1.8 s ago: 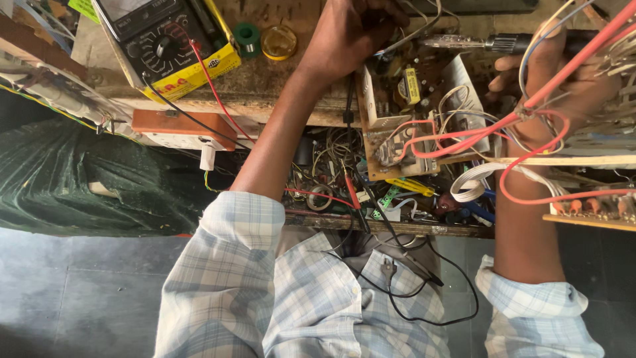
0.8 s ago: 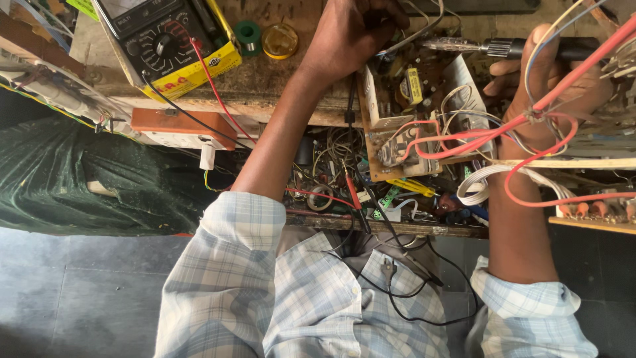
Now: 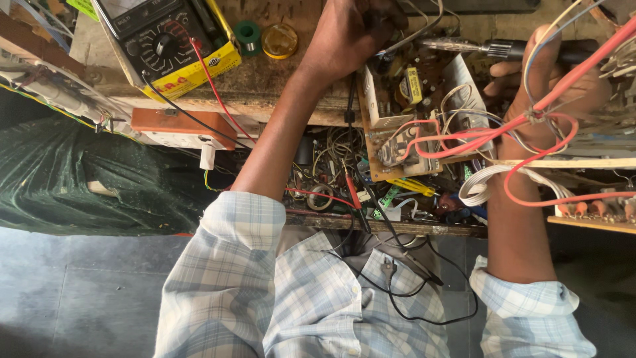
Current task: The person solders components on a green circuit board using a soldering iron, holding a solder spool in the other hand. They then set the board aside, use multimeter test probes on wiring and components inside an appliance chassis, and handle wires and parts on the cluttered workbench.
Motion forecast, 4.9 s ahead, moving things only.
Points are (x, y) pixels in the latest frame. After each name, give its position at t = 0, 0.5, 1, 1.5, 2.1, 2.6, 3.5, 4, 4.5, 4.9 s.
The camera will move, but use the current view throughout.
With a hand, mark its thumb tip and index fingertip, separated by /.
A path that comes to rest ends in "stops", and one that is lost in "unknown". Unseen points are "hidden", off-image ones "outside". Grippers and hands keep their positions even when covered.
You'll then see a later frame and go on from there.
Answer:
black-handled soldering iron: (507, 49) (504, 49) (504, 51) (560, 85) outside hidden hidden hidden hidden hidden
left hand: (389, 30)/(399, 21) (388, 30)/(398, 22) (386, 31)/(399, 21) (378, 33)/(391, 23) (373, 29)/(390, 19) (376, 31)/(392, 24) (383, 19)/(400, 9) (387, 9)/outside outside outside
right hand: (542, 36)/(528, 59) (543, 32)/(527, 61) (548, 37)/(533, 58) (629, 84)/(604, 103) outside outside (623, 106)/(625, 107) (571, 68)/(592, 35) (496, 9)/outside (491, 7)/outside

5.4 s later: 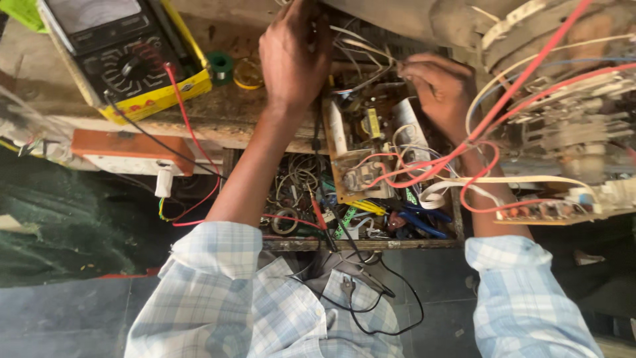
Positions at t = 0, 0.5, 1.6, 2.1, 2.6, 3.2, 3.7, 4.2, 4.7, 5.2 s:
large brown TV circuit board: (405, 137) (405, 137) (405, 137) (405, 137) (405, 137) (412, 148) (413, 146) (403, 133) (404, 133) (397, 130)
left hand: (320, 18)/(315, 15) (327, 23)/(323, 24) (330, 27)/(326, 22) (342, 66)/(328, 18) (337, 178)/(324, 161) (327, 182)/(322, 168) (314, 155)/(312, 144) (316, 169)/(309, 137) (332, 180)/(312, 133) (334, 180)/(317, 134)
right hand: (413, 73)/(405, 70) (400, 77)/(401, 72) (404, 77)/(402, 58) (408, 81)/(410, 55) unknown

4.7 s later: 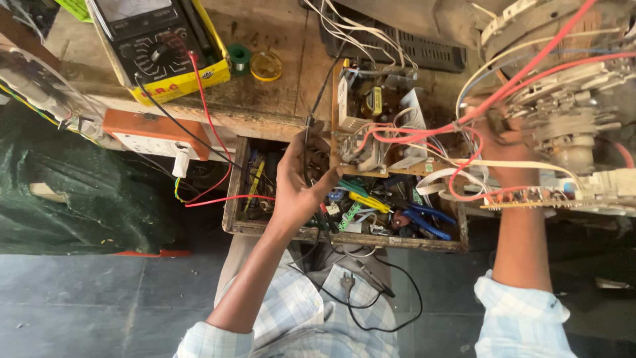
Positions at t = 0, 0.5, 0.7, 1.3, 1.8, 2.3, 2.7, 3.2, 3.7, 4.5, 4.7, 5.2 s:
large brown TV circuit board: (407, 127) (404, 125) (404, 125) (405, 123) (406, 126) (403, 122) (396, 125) (406, 132) (424, 120) (423, 123) (427, 125) (423, 128)
left hand: (337, 172)/(321, 127) (338, 173)/(325, 128) (339, 174)/(327, 130) (342, 172)/(328, 130) (344, 175)/(333, 142) (345, 177)/(334, 138) (341, 186)/(327, 145) (338, 176)/(319, 138) (356, 165)/(330, 134) (350, 165)/(327, 137) (348, 165)/(325, 135) (346, 166)/(322, 135)
right hand: (469, 114)/(474, 103) (428, 76)/(409, 66) (427, 75)/(407, 65) (432, 69)/(424, 72) (435, 70)/(411, 66) (432, 73)/(416, 60) (451, 92)/(443, 74) (519, 193)/(532, 179) (513, 178)/(528, 169) (523, 151)/(569, 137) (604, 143)/(606, 139) (495, 165)/(502, 154)

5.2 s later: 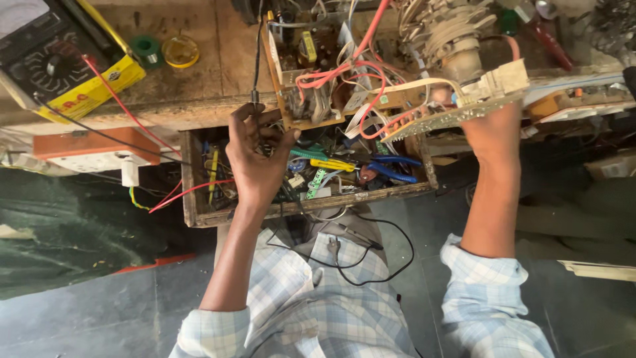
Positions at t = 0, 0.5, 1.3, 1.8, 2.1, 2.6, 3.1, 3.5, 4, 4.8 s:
large brown TV circuit board: (353, 75) (362, 69) (366, 78) hidden hidden hidden hidden hidden hidden (362, 46)
black power cord with two-pin plug: (333, 246) (333, 246) (333, 246) (333, 246) (332, 253) (352, 261) (371, 261) (328, 265) (291, 223) (99, 174)
right hand: (443, 95)/(448, 82) (407, 118)/(404, 91) (406, 99)/(407, 84) (391, 226)/(388, 222) (337, 282)/(345, 269) (358, 280)/(356, 263) (385, 305)/(388, 292) (329, 314)/(334, 305) (352, 270)/(349, 257) (338, 271)/(341, 250)

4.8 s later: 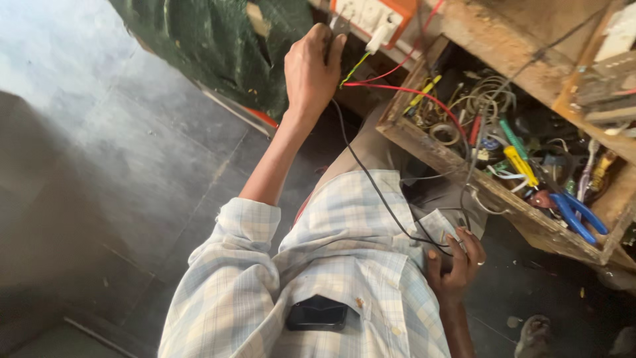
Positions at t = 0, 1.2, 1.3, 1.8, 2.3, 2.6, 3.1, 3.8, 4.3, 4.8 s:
black power cord with two-pin plug: (339, 27) (344, 15) stops
grey cable with red and yellow RCA plugs: hidden hidden hidden hidden hidden hidden hidden (291, 99) (272, 194) (342, 305)
left hand: (342, 35)/(328, 45) (342, 20)/(328, 26) (342, 20)/(328, 27) (341, 17)/(328, 25) (338, 9)/(326, 22) (316, 1)/(315, 4) (327, 3)/outside (295, 108)/(295, 106) (279, 215)/(288, 221) (367, 300)/(396, 275)
right hand: (431, 249)/(447, 236) (433, 242)/(444, 232) (433, 242)/(445, 231) (432, 241)/(444, 231) (433, 242)/(443, 232) (432, 242)/(442, 231) (433, 241)/(443, 231) (445, 251)/(454, 240) (374, 263)/(370, 232) (386, 325)/(387, 298)

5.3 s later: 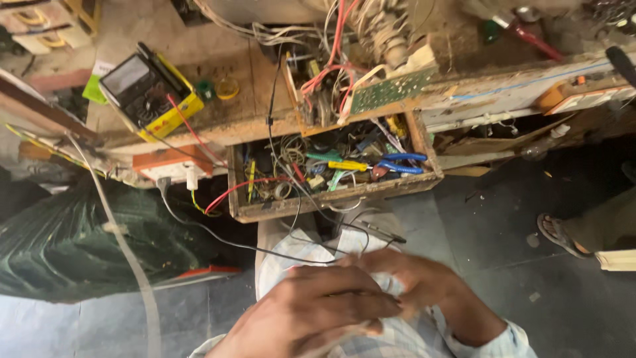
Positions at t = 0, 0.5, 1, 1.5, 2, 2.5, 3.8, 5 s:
grey cable with red and yellow RCA plugs: (308, 343) (312, 254) (334, 302) (437, 211) (437, 115) (419, 100) (421, 98) (410, 97)
left hand: (354, 339)/(373, 321) (250, 274)/(251, 252) (278, 332)/(302, 307) (396, 222)/(427, 213) (426, 128)/(441, 110) (474, 83)/(457, 43) (470, 80)/(456, 43) (465, 80)/(443, 42)
right hand: (401, 320)/(344, 284) (477, 293)/(446, 263) (514, 163)/(514, 153) (542, 42)/(548, 35) outside outside outside outside

